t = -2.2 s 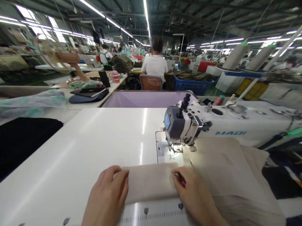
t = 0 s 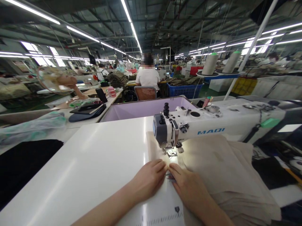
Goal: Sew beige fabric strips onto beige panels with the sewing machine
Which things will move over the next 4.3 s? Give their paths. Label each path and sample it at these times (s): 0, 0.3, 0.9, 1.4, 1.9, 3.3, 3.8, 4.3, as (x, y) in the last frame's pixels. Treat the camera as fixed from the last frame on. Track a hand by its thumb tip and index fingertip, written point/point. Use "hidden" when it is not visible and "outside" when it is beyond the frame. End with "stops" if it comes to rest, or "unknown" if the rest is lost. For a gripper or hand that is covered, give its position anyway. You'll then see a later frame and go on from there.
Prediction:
beige fabric piece: (158, 155) (155, 145) (152, 143) (143, 170) (143, 160) (148, 175) (141, 172) (143, 167)
small dark thread snips: (170, 176) (168, 167) (170, 169) (172, 182) (169, 170) (172, 190) (170, 188) (171, 178)
left hand: (166, 177)/(171, 175) (164, 165)/(167, 166) (161, 164)/(164, 158) (167, 190)/(171, 177) (166, 175)/(167, 170) (131, 169)/(137, 166) (166, 178)/(172, 169) (166, 170)/(170, 162)
right hand: (177, 180)/(167, 172) (174, 170)/(166, 165) (174, 172)/(167, 168) (179, 187)/(167, 177) (174, 171)/(168, 168) (174, 187)/(163, 176) (177, 192)/(165, 183) (177, 182)/(167, 177)

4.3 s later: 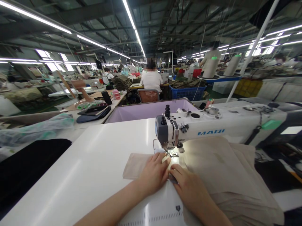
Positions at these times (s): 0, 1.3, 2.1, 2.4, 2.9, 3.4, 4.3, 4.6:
beige fabric piece: (145, 166) (147, 158) (147, 148) (147, 148) (165, 192) (166, 187) (161, 169) (154, 169)
small dark thread snips: (172, 178) (172, 175) (172, 173) (172, 173) (174, 175) (173, 177) (187, 179) (196, 180)
left hand: (168, 169)/(172, 162) (169, 175)/(173, 173) (163, 160)/(169, 156) (164, 162)/(170, 159) (166, 172)/(169, 172) (165, 173)/(171, 170) (173, 200)/(168, 170) (156, 192)/(160, 178)
right hand: (178, 181)/(169, 176) (177, 176)/(169, 172) (177, 176)/(168, 171) (177, 176)/(168, 171) (179, 178)/(169, 171) (179, 179)/(169, 173) (189, 180)/(178, 174) (193, 180)/(187, 176)

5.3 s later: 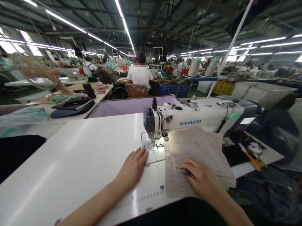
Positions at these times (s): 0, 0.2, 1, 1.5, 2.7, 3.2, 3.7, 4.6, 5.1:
beige fabric piece: (186, 158) (186, 160) (132, 185) (137, 171) (138, 176) (138, 175) (139, 174) (137, 173) (141, 165)
small dark thread snips: (186, 172) (187, 170) (170, 191) (165, 165) hidden hidden (166, 172) (163, 170) (159, 170)
left hand: (142, 162)/(148, 153) (145, 163)/(155, 153) (97, 220)/(116, 214) (114, 172)/(114, 179) (110, 177)/(112, 171) (110, 175)/(118, 172) (112, 173)/(118, 173) (114, 170)/(116, 170) (131, 155)/(130, 157)
right hand: (189, 173)/(182, 172) (188, 173)/(180, 172) (166, 197)/(162, 199) (157, 165)/(160, 161) unknown

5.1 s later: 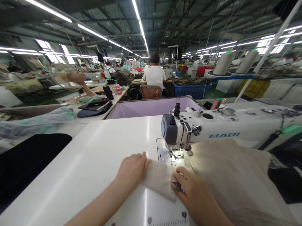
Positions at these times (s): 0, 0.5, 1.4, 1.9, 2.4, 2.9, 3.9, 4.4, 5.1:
beige fabric piece: (157, 176) (164, 157) (164, 156) (164, 157) (160, 146) (157, 144) (148, 158) (148, 152) (148, 169)
small dark thread snips: (177, 186) (174, 181) (175, 181) (175, 181) (174, 168) (177, 176) (175, 170) (175, 173) (176, 180)
left hand: (146, 163)/(145, 164) (166, 155)/(166, 145) (167, 153)/(165, 143) (172, 182)/(177, 182) (168, 164)/(173, 165) (167, 163)/(169, 158) (170, 171)/(171, 166) (168, 164)/(171, 157) (172, 194)/(176, 173)
right hand: (178, 185)/(173, 181) (175, 181)/(170, 175) (177, 179)/(172, 177) (182, 184)/(172, 176) (177, 171)/(171, 166) (181, 177)/(174, 173) (179, 171)/(172, 168) (180, 176)/(172, 171) (184, 185)/(171, 173)

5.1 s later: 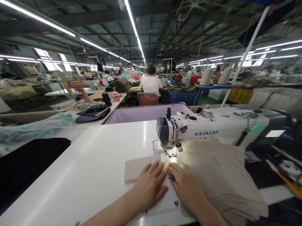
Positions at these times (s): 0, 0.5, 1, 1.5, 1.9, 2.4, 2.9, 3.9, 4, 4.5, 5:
beige fabric piece: (145, 168) (145, 168) (146, 168) (146, 167) (145, 163) (146, 152) (146, 152) (153, 178) (152, 172) (142, 176) (146, 166)
small dark thread snips: (171, 176) (171, 177) (171, 176) (171, 176) (170, 169) (169, 164) (169, 171) (176, 183) (174, 186) (170, 190) (171, 180)
left hand: (166, 188)/(170, 170) (167, 191)/(170, 170) (167, 190)/(170, 170) (168, 191)/(172, 171) (168, 182)/(169, 170) (165, 164)/(167, 156) (164, 163)/(167, 154) (142, 164)/(142, 165) (138, 167)/(138, 169) (163, 178)/(169, 170) (167, 168)/(170, 161)
right hand: (177, 180)/(166, 171) (177, 180)/(167, 173) (176, 177)/(167, 174) (175, 177)/(169, 174) (174, 169)/(169, 169) (172, 164)/(169, 164) (174, 171)/(168, 168) (181, 184)/(170, 171) (177, 189)/(166, 174) (176, 193)/(166, 185) (175, 181)/(168, 177)

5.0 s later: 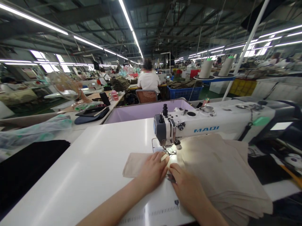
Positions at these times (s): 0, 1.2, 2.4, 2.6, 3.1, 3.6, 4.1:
beige fabric piece: (145, 165) (146, 163) (146, 147) (146, 147) (162, 188) (163, 181) (161, 167)
small dark thread snips: (171, 178) (173, 184) (170, 170) (170, 169) (171, 177) (170, 172) (168, 165)
left hand: (166, 166)/(170, 159) (167, 178)/(172, 170) (163, 160)/(167, 156) (162, 160)/(167, 155) (164, 175)/(167, 177) (165, 171)/(168, 171) (163, 161)/(166, 161)
right hand: (175, 178)/(168, 174) (180, 186)/(167, 174) (174, 172)/(166, 167) (174, 171)/(166, 167) (176, 179)/(166, 171) (175, 173)/(167, 170) (171, 166)/(166, 164)

